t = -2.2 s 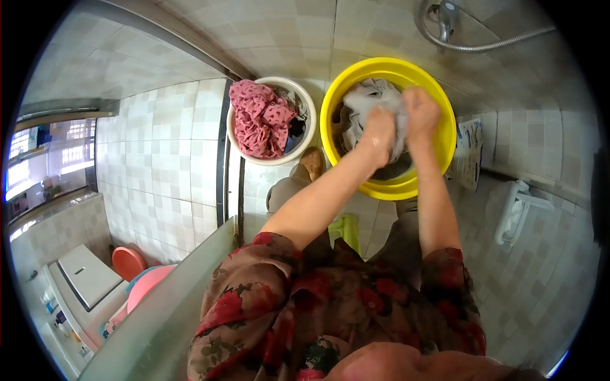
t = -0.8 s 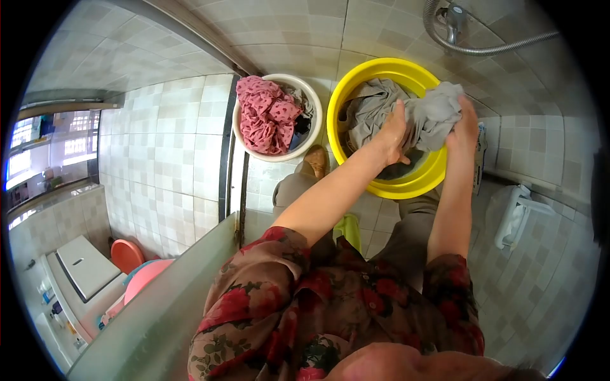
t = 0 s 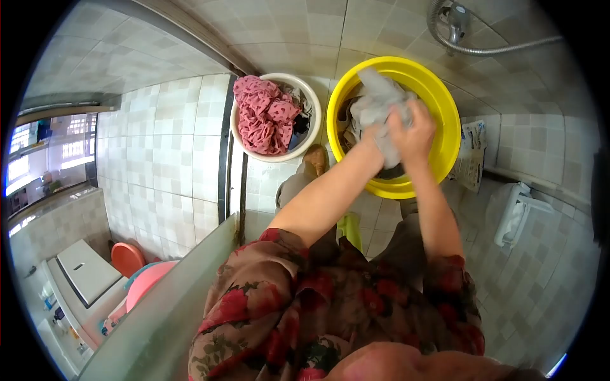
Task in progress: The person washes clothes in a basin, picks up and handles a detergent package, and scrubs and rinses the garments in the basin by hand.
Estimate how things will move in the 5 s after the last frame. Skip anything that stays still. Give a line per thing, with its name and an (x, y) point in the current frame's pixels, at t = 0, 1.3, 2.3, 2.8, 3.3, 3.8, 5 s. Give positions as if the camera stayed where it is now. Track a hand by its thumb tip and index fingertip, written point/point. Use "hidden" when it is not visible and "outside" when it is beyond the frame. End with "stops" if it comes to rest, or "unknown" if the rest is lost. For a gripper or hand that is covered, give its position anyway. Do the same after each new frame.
light gray garment: (381, 110) (384, 107) (402, 116) (393, 117) (404, 119) (418, 114) (408, 119)
left hand: (381, 110)/(397, 104) (383, 102)/(399, 101) (407, 104)/(413, 102) (397, 92)/(407, 95) (388, 82)/(412, 76) (404, 93)/(414, 87) (397, 83)/(410, 84)
right hand: (391, 112)/(403, 106) (399, 109)/(405, 111) (451, 93)/(451, 92) (434, 96)/(419, 97) (416, 103)/(402, 111) (469, 106)/(459, 99) (434, 106)/(437, 84)

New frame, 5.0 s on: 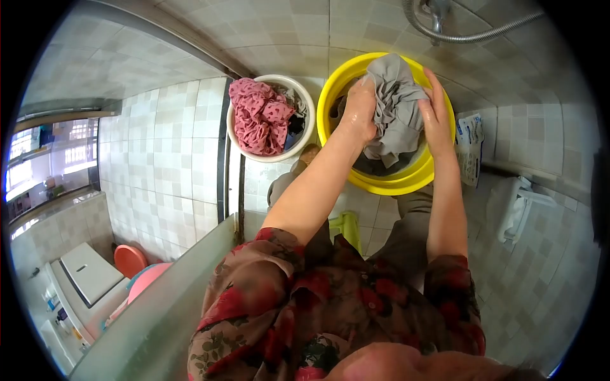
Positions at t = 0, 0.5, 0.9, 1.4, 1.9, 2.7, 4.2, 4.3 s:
light gray garment: (394, 112) (401, 111) (371, 108) (378, 105) (395, 115) (402, 108) (368, 106) (363, 105)
left hand: (381, 77)/(395, 77) (395, 84)/(395, 85) (385, 99)/(396, 106) (391, 91)/(403, 97) (376, 77)/(383, 75) (388, 92)/(396, 105) (361, 82)/(385, 83) (371, 88)/(388, 89)
right hand: (419, 97)/(423, 75) (438, 86)/(430, 84) (397, 86)/(399, 94) (412, 80)/(409, 82) (433, 86)/(437, 81) (453, 94)/(447, 88) (360, 128)/(367, 129) (365, 116)/(378, 122)

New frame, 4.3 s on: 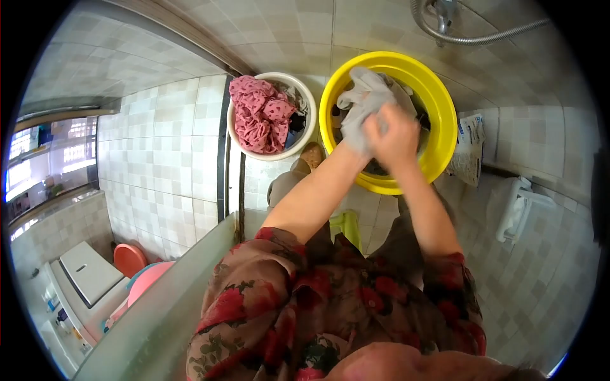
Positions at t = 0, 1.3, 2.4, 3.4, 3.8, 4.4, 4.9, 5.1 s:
light gray garment: (367, 105) (401, 105) (394, 99) (397, 97) (417, 110) (395, 103) (395, 104) (384, 107)
left hand: (375, 88)/(392, 89) (405, 108)/(398, 102) (375, 66)/(382, 67) (376, 67)/(396, 59) (400, 85)/(397, 85) (374, 90)/(389, 90) (374, 80)/(391, 82) (376, 87)/(396, 86)
right hand: (370, 117)/(382, 122) (458, 94)/(451, 95) (391, 124)/(395, 95) (405, 124)/(412, 108) (450, 100)/(436, 87) (394, 110)/(402, 89) (396, 107)/(401, 90) (373, 119)/(380, 97)

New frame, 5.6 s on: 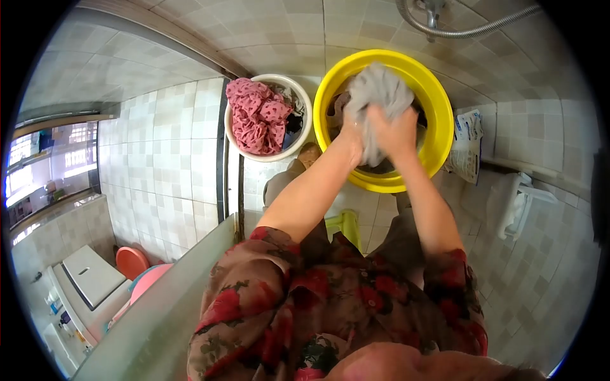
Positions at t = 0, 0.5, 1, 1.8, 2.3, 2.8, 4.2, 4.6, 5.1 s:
light gray garment: (377, 100) (403, 103) (398, 117) (395, 103) (368, 105) (363, 106) (379, 105) (383, 113) (418, 124)
left hand: (368, 88)/(386, 84) (412, 112)/(378, 85) (390, 88)/(401, 86) (369, 65)/(383, 66) (358, 78)/(373, 74) (366, 84)/(379, 80) (371, 91)/(386, 88) (380, 95)/(396, 97) (357, 98)/(349, 82)
right hand: (379, 103)/(384, 91) (438, 85)/(430, 78) (416, 104)/(418, 104) (435, 108)/(440, 90) (372, 131)/(384, 102) (363, 136)/(375, 104) (383, 95)/(397, 78) (387, 95)/(401, 77) (479, 113)/(493, 103)

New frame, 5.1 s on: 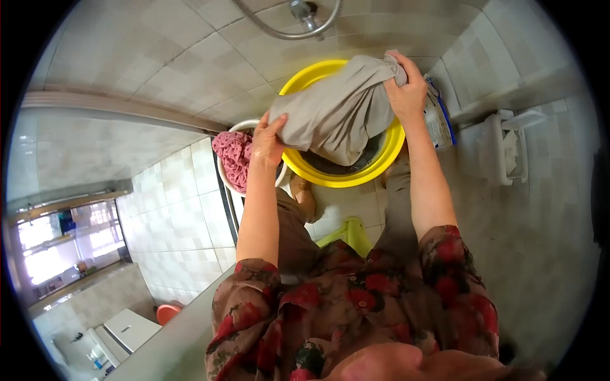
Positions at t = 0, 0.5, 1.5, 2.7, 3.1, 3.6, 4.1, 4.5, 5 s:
light gray garment: (339, 110) (327, 120) (337, 114) (325, 123) (315, 120) (333, 123) (333, 121) (331, 108) (332, 119)
left hand: (285, 115)/(280, 105) (301, 116)/(276, 101) (304, 102)/(313, 98) (302, 111)/(308, 107) (278, 115)/(286, 109) (305, 145)/(307, 147) (318, 134)/(312, 115) (340, 145)/(340, 126) (376, 141)/(370, 115)
right hand: (383, 72)/(393, 56) (369, 104)/(373, 84) (343, 147)/(348, 143) (336, 104)/(337, 104) (337, 133)/(334, 114) (389, 99)/(385, 99) (364, 114)/(357, 98) (347, 133)/(343, 122) (449, 138)/(455, 129)

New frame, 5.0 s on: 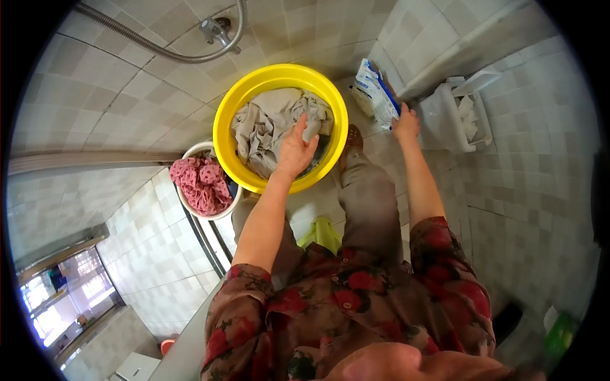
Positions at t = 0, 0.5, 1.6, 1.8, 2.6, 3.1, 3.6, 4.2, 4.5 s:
white and blue detergent bag: (376, 94) (398, 114) (336, 127) (329, 125) (320, 115) (320, 118) (367, 100) (436, 85) (402, 96)
left hand: (315, 139)/(305, 114) (310, 141)/(299, 121) (302, 170)/(314, 161) (297, 164)/(319, 160) (303, 170)/(330, 163) (299, 164)/(326, 157) (312, 141)/(332, 141) (346, 86)/(345, 85) (343, 108)/(333, 96)
right hand: (398, 118)/(403, 107) (429, 99)/(428, 93) (374, 187)/(371, 163) (367, 161)/(372, 155) (363, 157)/(356, 137) (368, 152)/(367, 135) (419, 160)/(420, 147) (485, 138)/(477, 123) (428, 99)/(423, 100)

